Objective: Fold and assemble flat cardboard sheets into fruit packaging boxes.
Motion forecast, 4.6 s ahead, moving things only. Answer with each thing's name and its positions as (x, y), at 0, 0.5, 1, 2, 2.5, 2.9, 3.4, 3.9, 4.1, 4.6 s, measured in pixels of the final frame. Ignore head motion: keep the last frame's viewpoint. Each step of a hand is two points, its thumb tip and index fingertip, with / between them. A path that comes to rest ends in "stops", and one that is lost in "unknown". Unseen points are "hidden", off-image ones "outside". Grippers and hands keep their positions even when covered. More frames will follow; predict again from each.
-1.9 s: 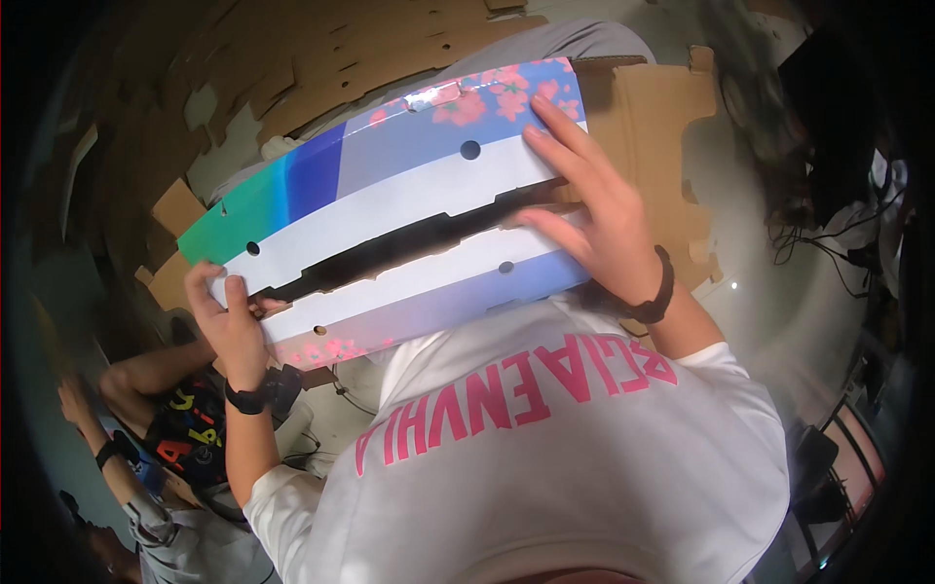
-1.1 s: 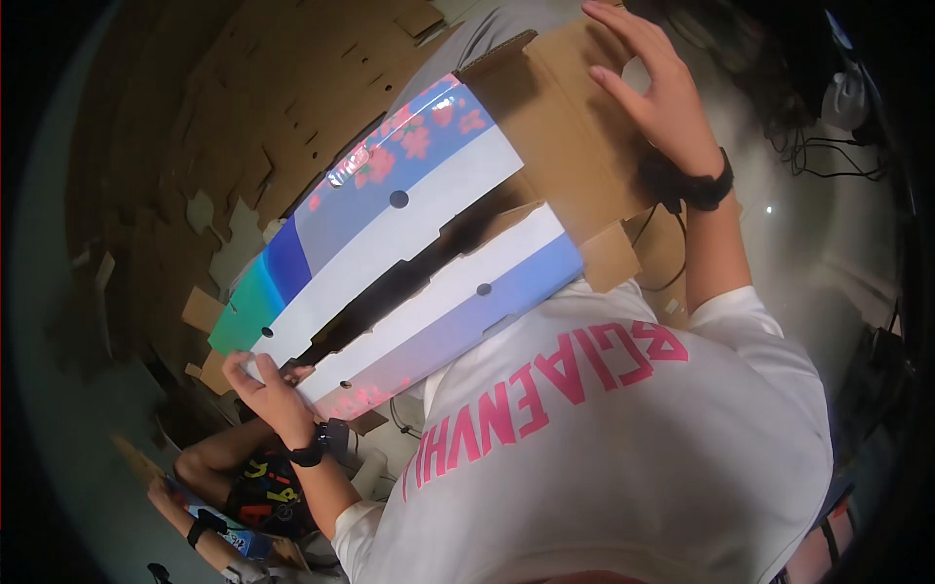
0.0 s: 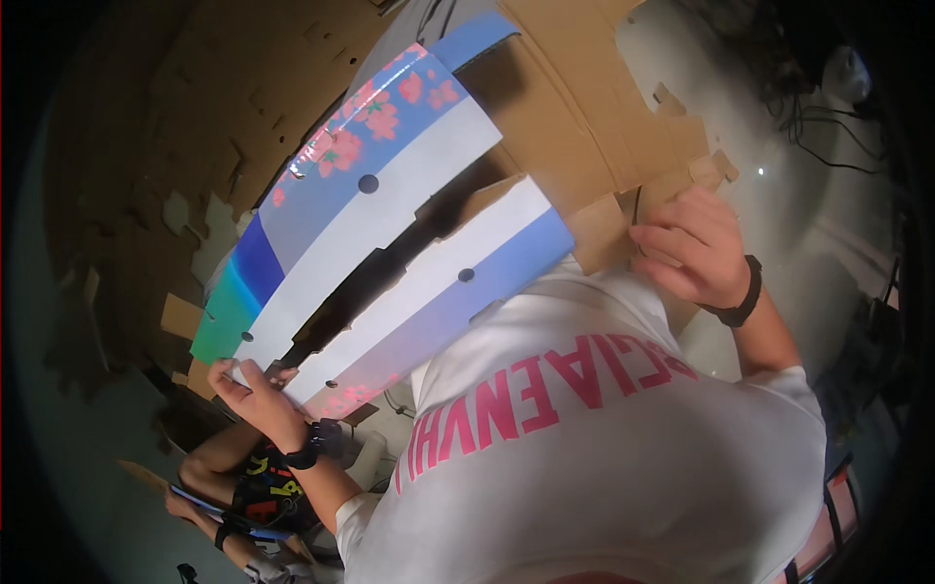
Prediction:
printed cardboard fruit box blank: (424, 226) (420, 217) (424, 225) (390, 226) (390, 229) (390, 225) (406, 233) (410, 229) (405, 227) (405, 236)
right hand: (648, 252)/(643, 226) (611, 202)/(617, 176) (601, 171)/(603, 159) (553, 134)/(386, 81) (551, 140)/(386, 78) outside (599, 189)/(495, 95) (634, 224)/(538, 176) (606, 216)/(558, 198) (611, 177)/(605, 168)

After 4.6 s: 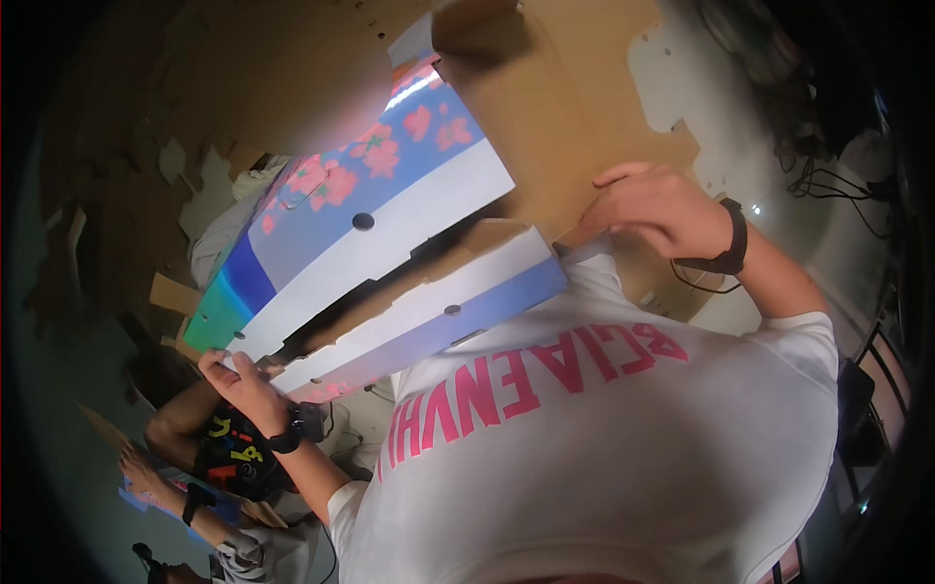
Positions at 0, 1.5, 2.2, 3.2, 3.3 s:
printed cardboard fruit box blank: (402, 255) (389, 239) (379, 245) stops
right hand: (609, 240)/(606, 230) (485, 169)/(466, 47) (530, 58)/outside (500, 153)/(471, 102) (499, 153)/(471, 102)

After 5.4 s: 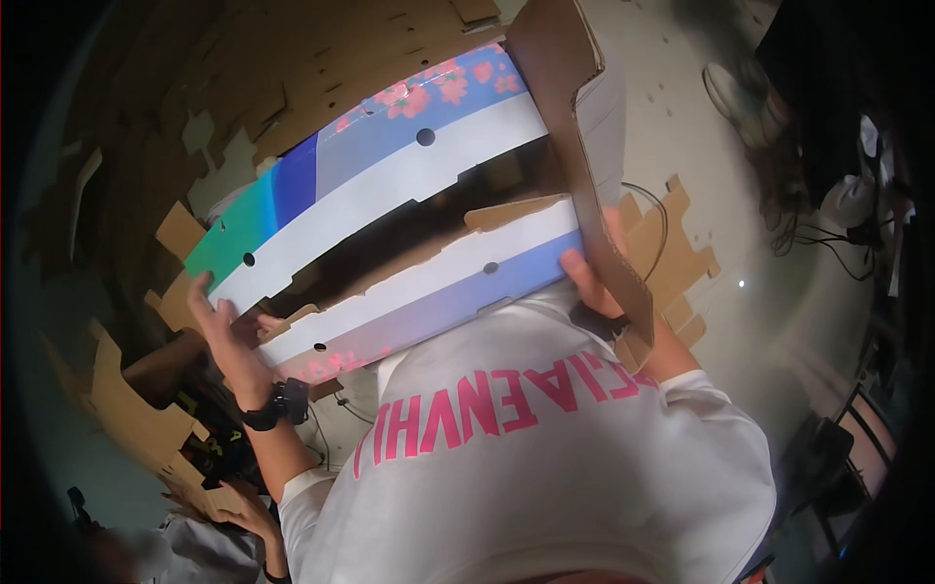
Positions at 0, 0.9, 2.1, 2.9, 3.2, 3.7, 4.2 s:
printed cardboard fruit box blank: (416, 219) (358, 256) (333, 259) (324, 267) (314, 284) (309, 293) (308, 294)
left hand: (219, 293)/(212, 274) (233, 293)/(238, 273) (304, 400)/(283, 367) (287, 386)/(262, 367) (184, 343)/(193, 311) (152, 301)/(166, 302) (152, 307)/(189, 310)
right hand: (563, 254)/(575, 197) (528, 281)/(513, 212) (522, 247)/(519, 184) (523, 246)/(525, 179) (519, 242)/(524, 177) (528, 230)/(524, 167) (517, 235)/(525, 164)

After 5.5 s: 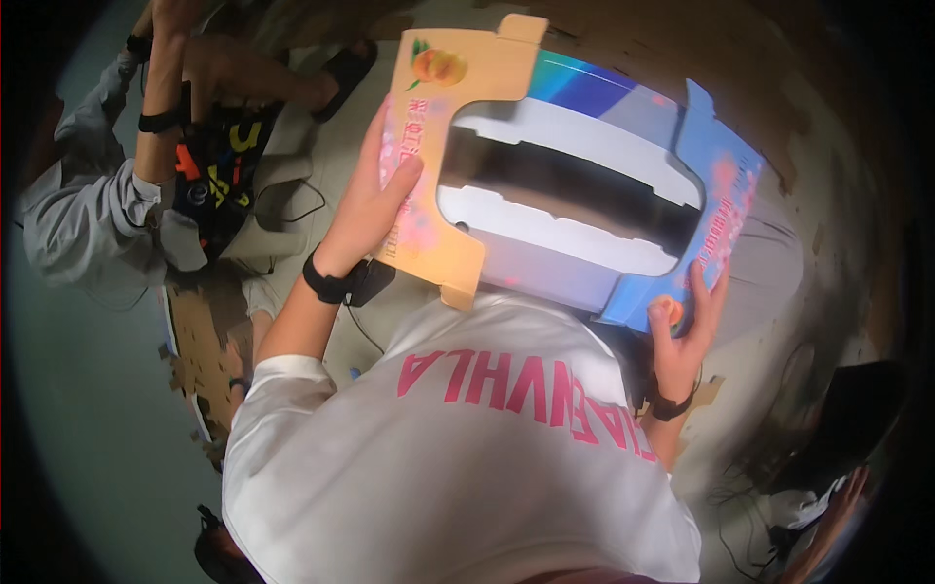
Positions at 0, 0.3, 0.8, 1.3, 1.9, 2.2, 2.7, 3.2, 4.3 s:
printed cardboard fruit box blank: (562, 182) (568, 199) (734, 352) (829, 304) (779, 255) (746, 324) (749, 314) (747, 250) (734, 96)
left hand: (419, 157)/(395, 98) (410, 177)/(396, 138) (508, 297)/(533, 229) (676, 201)/(693, 159) (629, 168)/(624, 179) (620, 191)/(605, 199) (643, 191)/(653, 211) (664, 217)/(670, 217) (671, 176)/(673, 177)
right hand: (657, 300)/(694, 260) (657, 303)/(707, 263) (725, 463)/(785, 437) (825, 444)/(836, 402) (822, 388)/(832, 362) (823, 429)/(814, 402) (801, 420)/(788, 411) (786, 494)/(795, 420) (833, 271)/(825, 263)

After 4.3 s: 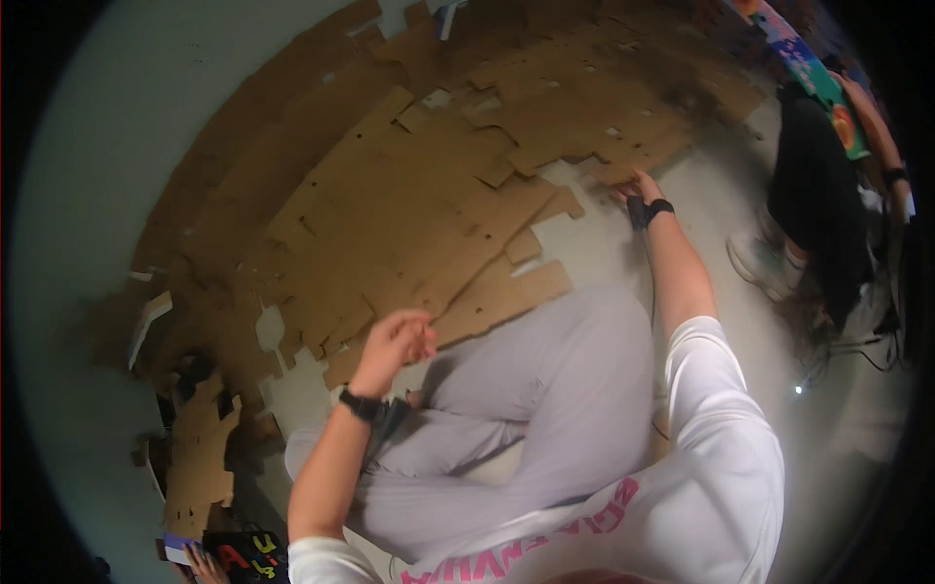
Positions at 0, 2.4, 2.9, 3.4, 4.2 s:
printed cardboard fruit box blank: hidden (420, 189) (409, 194) (365, 197) (409, 240)
right hand: (636, 162)/(628, 165) (477, 205)/(478, 209) (460, 201)/(451, 208) (412, 156)/(398, 159) (481, 171)/(496, 170)

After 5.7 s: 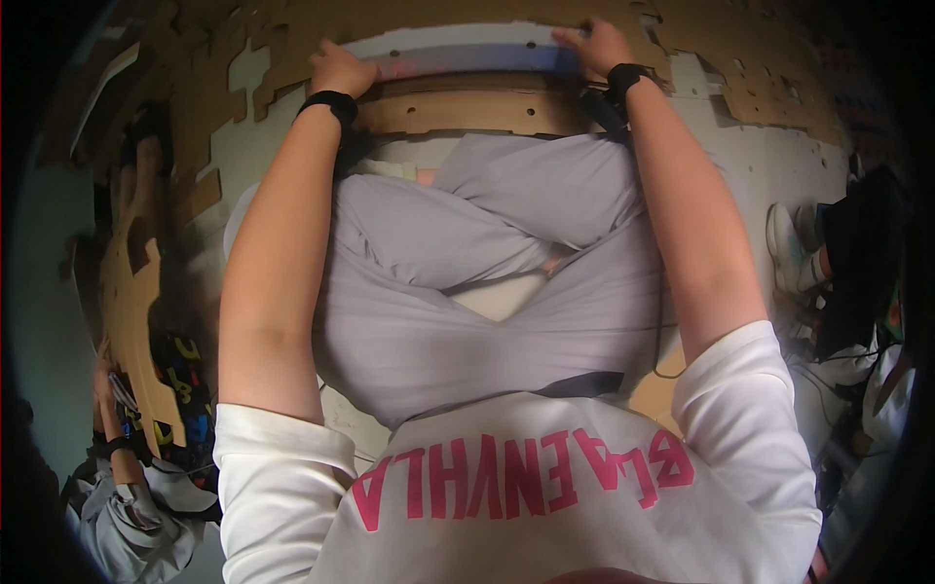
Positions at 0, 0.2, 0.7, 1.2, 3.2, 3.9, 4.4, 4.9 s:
printed cardboard fruit box blank: (467, 51) (455, 34) (463, 35) (463, 41) (469, 180) (449, 131) (473, 128) (451, 104)
left hand: (370, 63)/(333, 49) (375, 53)/(345, 56) (371, 59)/(336, 54) (352, 54)/(316, 53) (263, 425)/(233, 373) unknown
right hand: (558, 29)/(583, 23) (584, 5)/outside (587, 12)/(609, 5) (581, 14)/(583, 17) (733, 400)/(776, 291) (629, 350)/(623, 287) (738, 350)/(691, 310) unknown

